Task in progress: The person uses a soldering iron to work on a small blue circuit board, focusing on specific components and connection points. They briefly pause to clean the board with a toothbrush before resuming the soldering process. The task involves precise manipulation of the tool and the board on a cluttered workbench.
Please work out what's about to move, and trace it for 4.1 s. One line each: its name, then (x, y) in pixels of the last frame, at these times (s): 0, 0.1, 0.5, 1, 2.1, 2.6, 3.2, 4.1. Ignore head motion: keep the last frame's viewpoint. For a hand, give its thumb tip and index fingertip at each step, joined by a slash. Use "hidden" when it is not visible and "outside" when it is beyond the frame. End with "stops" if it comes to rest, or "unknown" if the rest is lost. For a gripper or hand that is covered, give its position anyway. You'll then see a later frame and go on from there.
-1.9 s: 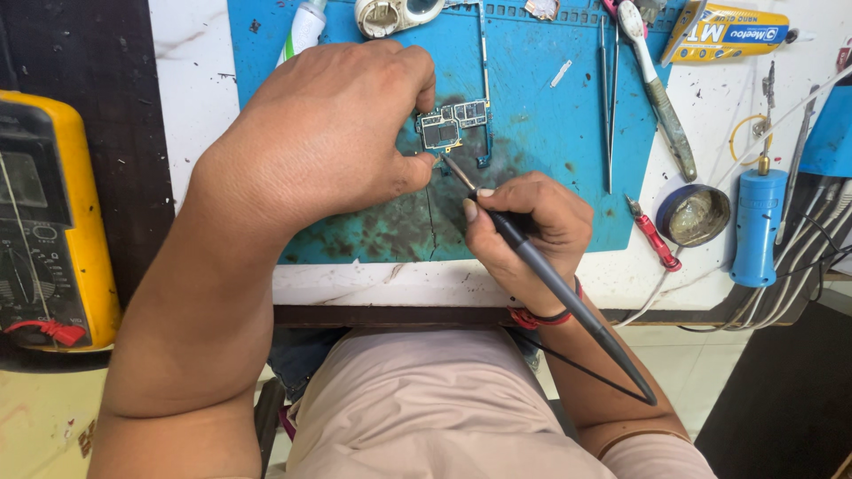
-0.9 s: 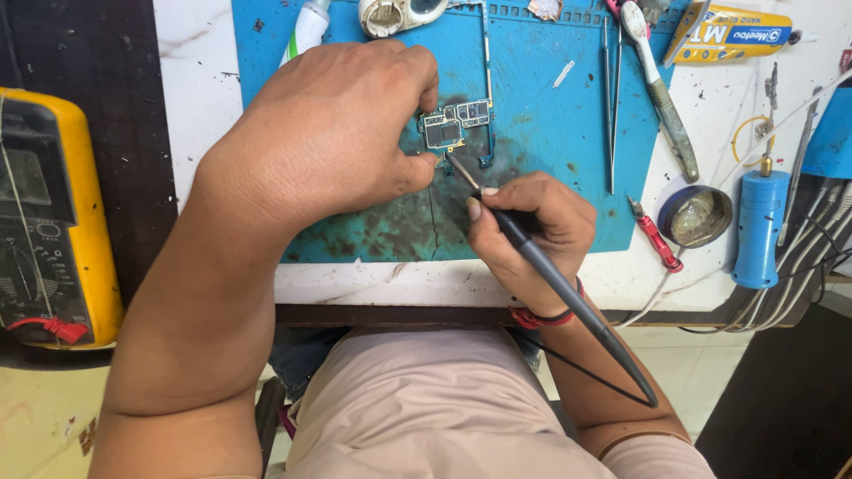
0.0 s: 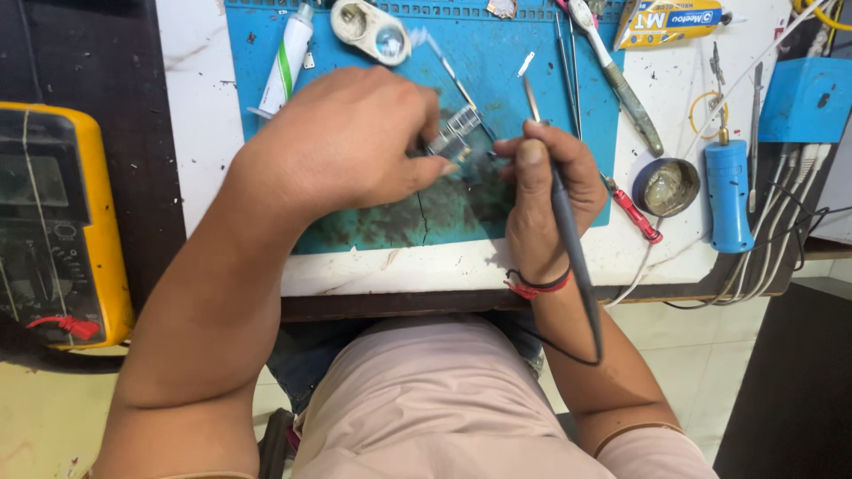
gray soldering iron: (560, 206) (558, 205) (500, 191) (482, 205) (577, 105) (552, 124) (545, 158) (539, 156)
small blue circuit board: (453, 133) (464, 139) (473, 153) (457, 162) (419, 113) (410, 97) (410, 107) (411, 109)
white folding magnifier loupe: (370, 31) (376, 40) (384, 59) (343, 26) stops
left hand: (433, 168)/(414, 140) (441, 164)/(426, 146) (377, 103)/(360, 54) (327, 77)/(331, 51) (424, 133)/(405, 72) (416, 121)/(389, 65) (401, 108)/(379, 74) (403, 116)/(376, 78)
right hand: (525, 150)/(532, 130) (516, 150)/(536, 124) (440, 175)/(512, 118) (469, 192)/(483, 137) (537, 46)/(539, 19) (488, 92)/(507, 83) (469, 130)/(489, 122) (463, 131)/(484, 121)

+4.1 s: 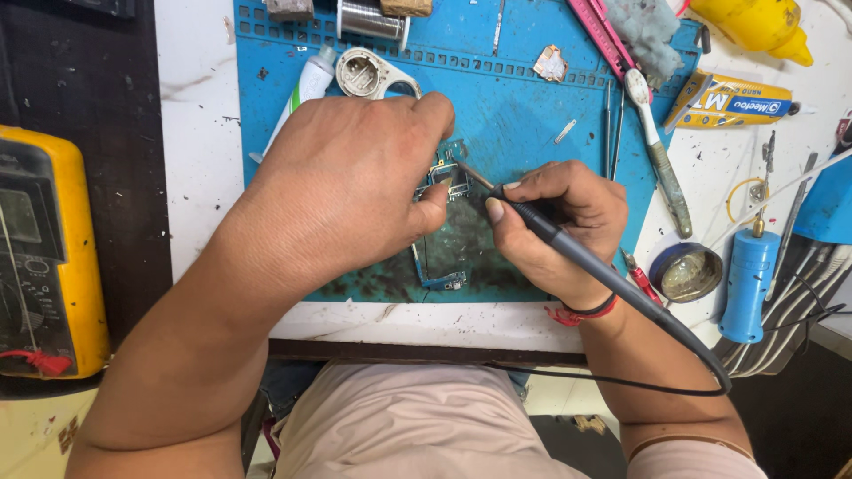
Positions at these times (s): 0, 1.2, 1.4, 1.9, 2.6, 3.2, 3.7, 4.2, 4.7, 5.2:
gray soldering iron: (572, 249) (568, 247) (568, 247) (566, 246) (581, 235) (595, 230) (598, 223) (666, 196) (607, 240) (580, 253)
small blue circuit board: (443, 184) (443, 184) (444, 184) (443, 183) (446, 181) (442, 193) (437, 199) (442, 203) stops
left hand: (433, 190)/(409, 146) (436, 192)/(412, 145) (436, 190)/(412, 145) (437, 189)/(412, 144) (436, 189)/(410, 144) (436, 215)/(409, 157) (424, 225)/(408, 160) (420, 223)/(410, 154) (425, 199)/(420, 146) (425, 195)/(414, 142)
right hand: (494, 204)/(519, 198) (492, 202)/(515, 196) (491, 201)/(514, 195) (490, 199)/(510, 191) (512, 182)/(535, 170) (527, 165)/(551, 159) (534, 162)/(557, 156) (585, 121)/(596, 98) (516, 180)/(539, 173) (499, 202)/(519, 202)

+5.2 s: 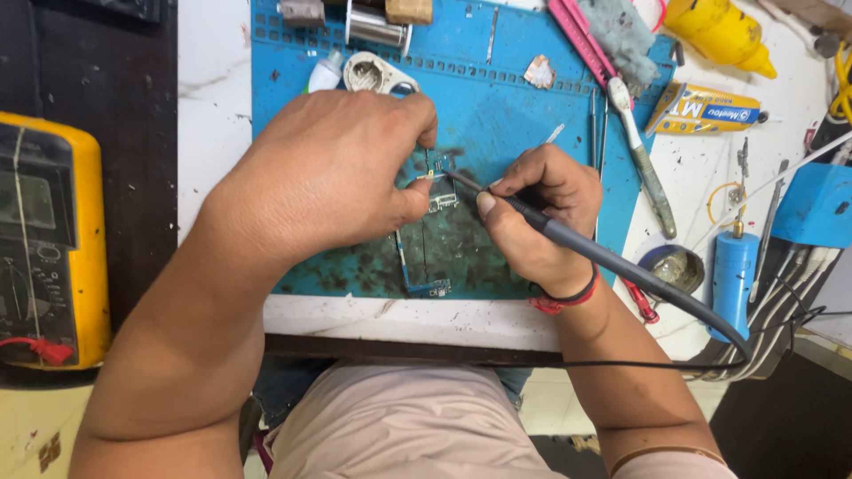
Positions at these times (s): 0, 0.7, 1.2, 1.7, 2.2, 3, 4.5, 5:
small blue circuit board: (438, 193) (437, 189) (439, 189) (439, 189) (441, 189) (442, 185) (432, 238) hidden
left hand: (422, 184)/(411, 135) (427, 184)/(411, 138) (428, 183)/(412, 137) (428, 184)/(411, 138) (430, 183)/(414, 138) (428, 180)/(414, 133) (396, 437)/(403, 419) (155, 379)/(46, 374)

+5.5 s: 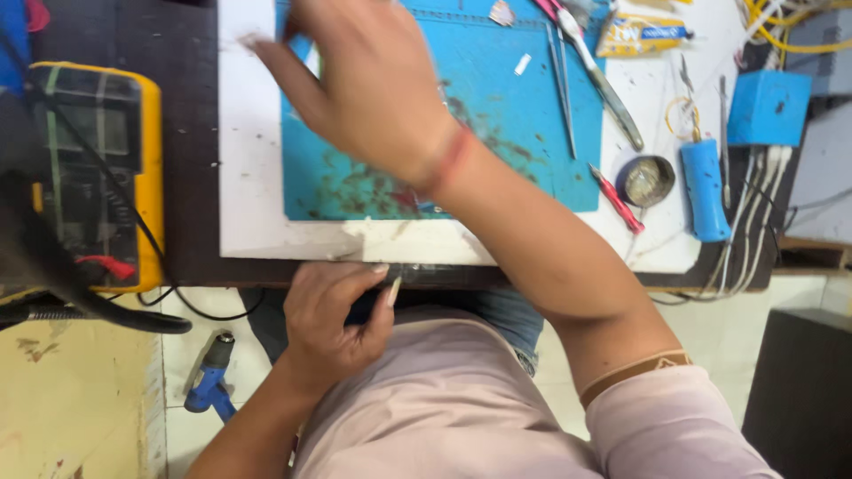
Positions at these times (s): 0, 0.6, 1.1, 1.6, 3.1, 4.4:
small blue circuit board: hidden (430, 147) (436, 143) (431, 133) stops
white toothbrush: (599, 80) (589, 96) (593, 82) (518, 139) (500, 140) (491, 157)
left hand: (386, 290)/(375, 271) (441, 216)/(409, 145) (449, 178)/(391, 109) (438, 162)/(431, 91) (435, 160)/(432, 90) (443, 168)/(437, 93)

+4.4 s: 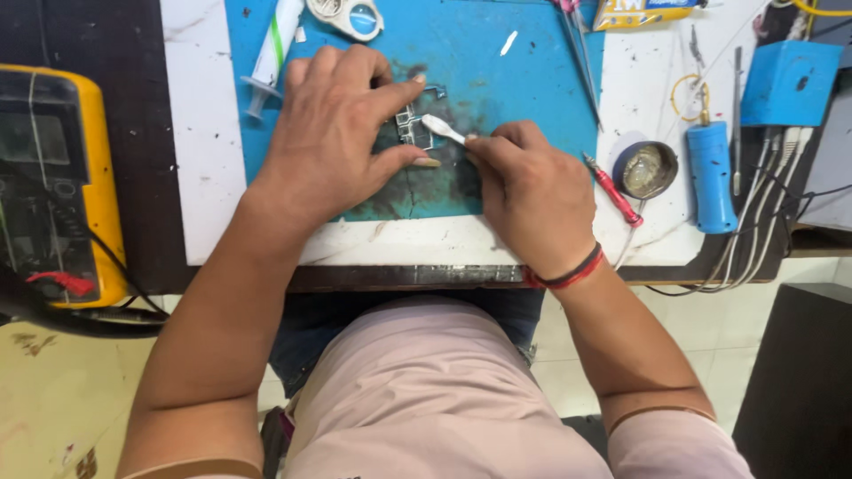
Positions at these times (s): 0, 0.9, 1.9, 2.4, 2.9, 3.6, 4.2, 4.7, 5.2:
small blue circuit board: (417, 129) (412, 132) (412, 132) (416, 134) (413, 130) (413, 132) (418, 131) (418, 109) (412, 118)
white toothbrush: (486, 149) (533, 120) (503, 115) (516, 107) (480, 117) (470, 130) (485, 137) (503, 53) (503, 53)
left hand: (431, 165)/(422, 82) (420, 164)/(412, 77) (411, 105)/(369, 77) (415, 114)/(354, 82) (412, 112)/(352, 81) (411, 112)/(352, 85) (412, 106)/(356, 81) (401, 65)/(359, 95) (184, 13)/outside
right hand: (483, 164)/(479, 156) (516, 120)/(508, 103) (474, 121)/(505, 94) (487, 113)/(522, 86) (460, 121)/(496, 90) (438, 139)/(474, 107) (459, 135)/(491, 108) (432, 137)/(448, 54) (420, 92)/outside

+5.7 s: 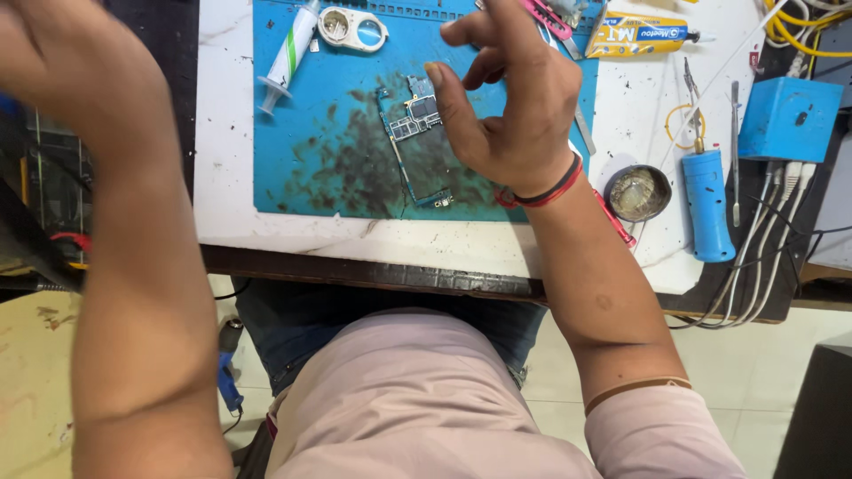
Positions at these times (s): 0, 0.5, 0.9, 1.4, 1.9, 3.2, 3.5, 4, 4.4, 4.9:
gray soldering iron: hidden (477, 104) (658, 46) (525, 171) (507, 190) (502, 195) stops
small blue circuit board: (417, 117) (417, 117) (417, 117) (409, 98) (418, 99) stops
left hand: outside (503, 289)/(489, 225) (410, 172)/(422, 165) (402, 107)/(410, 73) (405, 110)/(408, 67) (399, 114)/(409, 72) stops
right hand: (435, 59)/outside (468, 79)/(477, 77) outside (493, 149)/(505, 137) (474, 169)/(490, 159) stops

